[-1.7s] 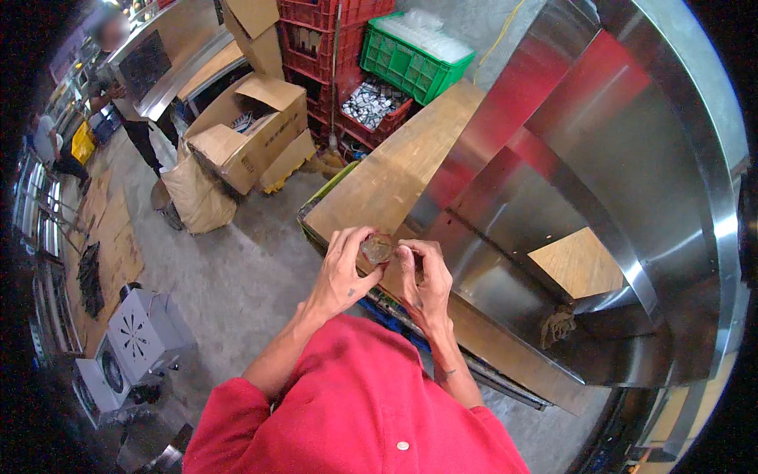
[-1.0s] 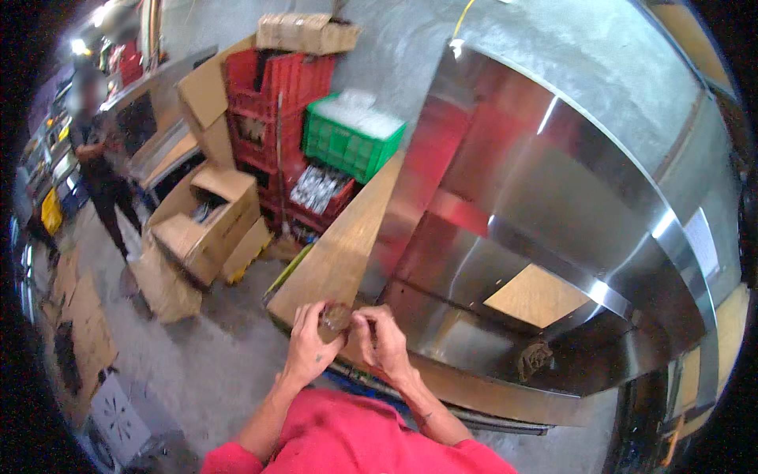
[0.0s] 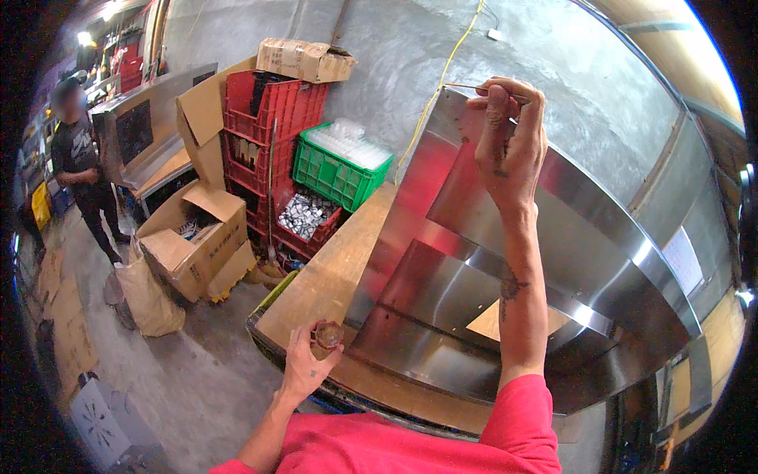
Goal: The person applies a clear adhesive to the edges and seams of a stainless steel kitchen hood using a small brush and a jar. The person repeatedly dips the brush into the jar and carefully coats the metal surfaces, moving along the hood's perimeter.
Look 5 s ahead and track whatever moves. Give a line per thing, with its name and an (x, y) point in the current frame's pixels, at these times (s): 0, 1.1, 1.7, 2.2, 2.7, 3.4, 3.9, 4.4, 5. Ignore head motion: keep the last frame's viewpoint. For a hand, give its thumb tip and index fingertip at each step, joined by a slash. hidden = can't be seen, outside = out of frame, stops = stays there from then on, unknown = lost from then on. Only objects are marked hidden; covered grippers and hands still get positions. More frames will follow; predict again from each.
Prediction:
small clear glass jar: (327, 338) (329, 341) (334, 321) (332, 331) (337, 323) (340, 330) (340, 330) (343, 330) (341, 320)
thin orange-handled brush: (467, 88) (469, 90) (367, 304) (346, 328) (471, 163) (476, 108) (477, 108) (484, 114) (354, 314)
left hand: (339, 349)/(322, 323) (340, 353)/(324, 326) (347, 331)/(326, 299) (340, 346)/(326, 308) (350, 335)/(332, 304) (350, 340)/(332, 311) (351, 341)/(332, 312) (353, 341)/(336, 312) (351, 334)/(335, 296)
right hand: (492, 93)/(494, 85) (492, 95)/(494, 88) (382, 310)/(381, 301) (363, 339)/(353, 328) (510, 189)/(517, 184) (492, 116)/(502, 111) (491, 113)/(501, 109) (509, 128)/(517, 123) (372, 329)/(364, 317)

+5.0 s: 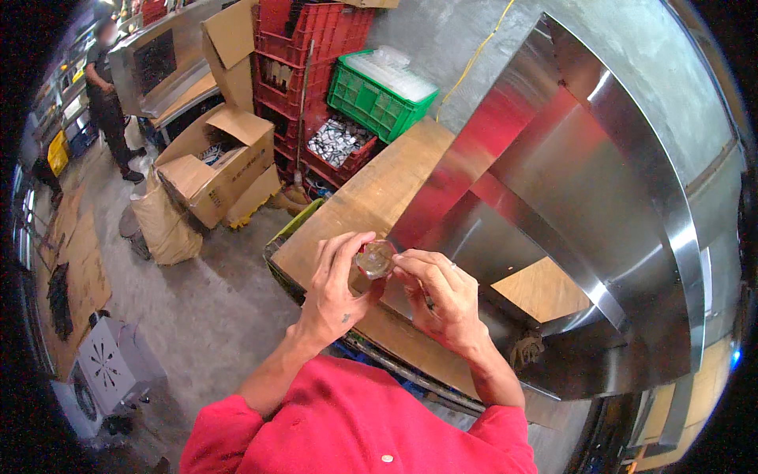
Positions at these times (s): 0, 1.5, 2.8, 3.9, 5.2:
thin orange-handled brush: (390, 257) (572, 59) (403, 246) (575, 69) (415, 244)
left hand: (381, 278)/(370, 233) (381, 275)/(369, 236) (384, 266)/(376, 221) (383, 269)/(369, 229) (392, 267)/(378, 225)
right hand: (407, 276)/(402, 263) (590, 71)/(601, 71) (420, 256)/(420, 248) (593, 80)/(604, 82) (426, 264)/(434, 246)

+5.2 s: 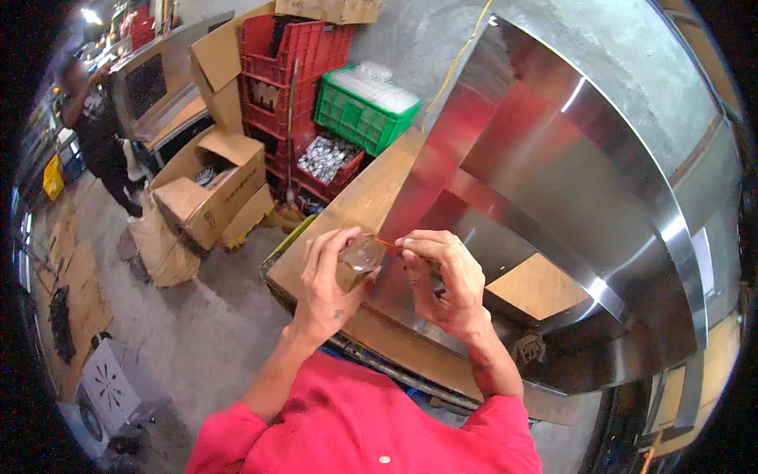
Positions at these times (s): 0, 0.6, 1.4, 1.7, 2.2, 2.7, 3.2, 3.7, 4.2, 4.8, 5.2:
small clear glass jar: (359, 258) (362, 259) (372, 273) (371, 272) (371, 273) (362, 254) (371, 255) (365, 260) (363, 264) stops
thin orange-handled brush: (390, 244) (464, 171) (530, 67) (527, 65) (528, 66) (417, 220) (396, 251) (538, 80) (535, 83) stops
left hand: (374, 271)/(356, 231) (375, 271)/(360, 232) (381, 288)/(369, 250) (380, 287)/(369, 249) (380, 288)/(368, 249) (373, 268)/(359, 228) (383, 270)/(367, 228) (376, 274)/(361, 236) (375, 278)/(358, 242) stops
right hand: (403, 263)/(407, 244) (497, 187)/(500, 181) (552, 75)/(556, 73) (548, 73)/(552, 71) (549, 74)/(555, 73) (440, 228)/(443, 221) (409, 261)/(410, 253) (566, 97)/(570, 92) (555, 92)/(565, 93) (549, 86)/(559, 87) (549, 86)/(559, 87)

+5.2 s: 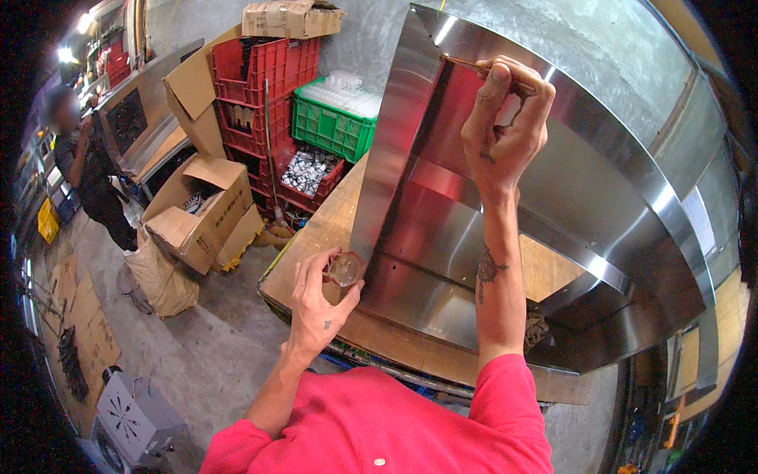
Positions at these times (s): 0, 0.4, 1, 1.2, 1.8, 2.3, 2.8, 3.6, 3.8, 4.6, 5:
thin orange-handled brush: (471, 64) (472, 67) (473, 68) (452, 93) (364, 262) (483, 71) (480, 71) (472, 65) stops
right hand: (490, 68)/(501, 67) (493, 69)/(501, 68) (495, 72)/(503, 71) (495, 97)/(497, 96) (373, 278)/(376, 265) (518, 77)/(522, 81) (498, 75)/(511, 75) (494, 66)/(501, 67) (491, 69)/(499, 68) (492, 67)/(499, 68) (484, 67)/(497, 67)

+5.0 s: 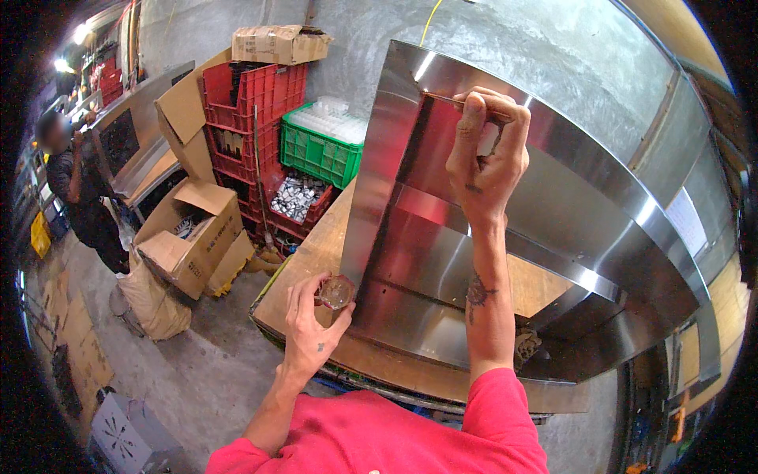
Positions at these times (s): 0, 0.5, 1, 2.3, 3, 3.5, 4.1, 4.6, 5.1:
small clear glass jar: (334, 296) (336, 297) (327, 273) (325, 280) (330, 283) (330, 278) (325, 265) (332, 263) (312, 271)
thin orange-handled brush: (451, 100) (449, 99) (379, 241) (415, 98) (414, 97) (414, 96) (381, 255) (358, 266) (407, 120)
left hand: (349, 309)/(326, 276) (350, 309)/(328, 276) (341, 287)/(320, 250) (338, 294)/(318, 256) (341, 297)/(323, 259) (341, 294)/(323, 254) (336, 279)/(319, 238) (337, 278)/(324, 238) (326, 285)/(302, 250)
right hand: (464, 101)/(477, 99) (471, 100)/(483, 100) (403, 239)/(399, 239) (449, 119)/(441, 114) (449, 117)/(437, 114) (445, 116)/(436, 106) (400, 257)/(411, 245) (365, 273)/(370, 265) (445, 134)/(435, 131)

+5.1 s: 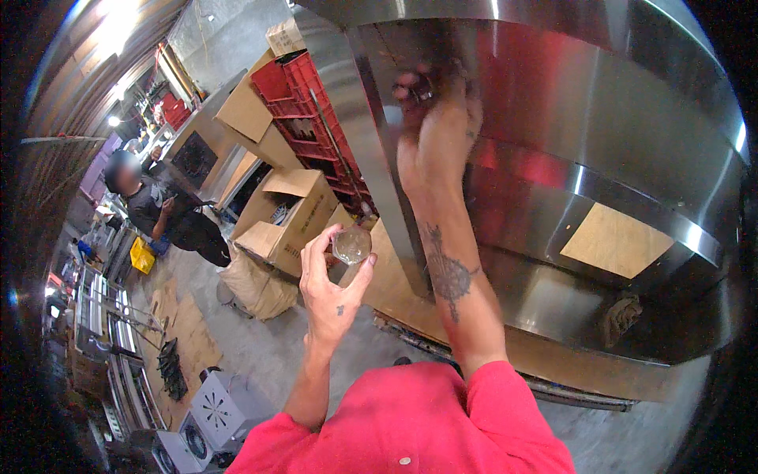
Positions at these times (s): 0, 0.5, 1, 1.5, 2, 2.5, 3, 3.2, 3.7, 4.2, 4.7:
small clear glass jar: (351, 248) (349, 253) (353, 255) (363, 261) (390, 284) (362, 288) (388, 288) stops
thin orange-handled brush: (397, 63) (389, 37) (388, 35) (396, 160) (402, 284) (463, 282) (450, 281) (442, 284) stops
left hand: (369, 260)/(336, 228) (368, 265)/(337, 232) (372, 267)/(342, 234) (378, 273)/(348, 242) (399, 298)/(379, 266) (374, 298)/(351, 274) (398, 292)/(382, 281) (398, 285)/(378, 278) stops
right hand: (451, 63)/(440, 64) (411, 45)/(415, 36) (404, 41)/(406, 35) (476, 200)/(472, 197) (409, 300)/(409, 285) (486, 290)/(488, 290) (459, 269)/(459, 272) (452, 271)/(452, 275) stops

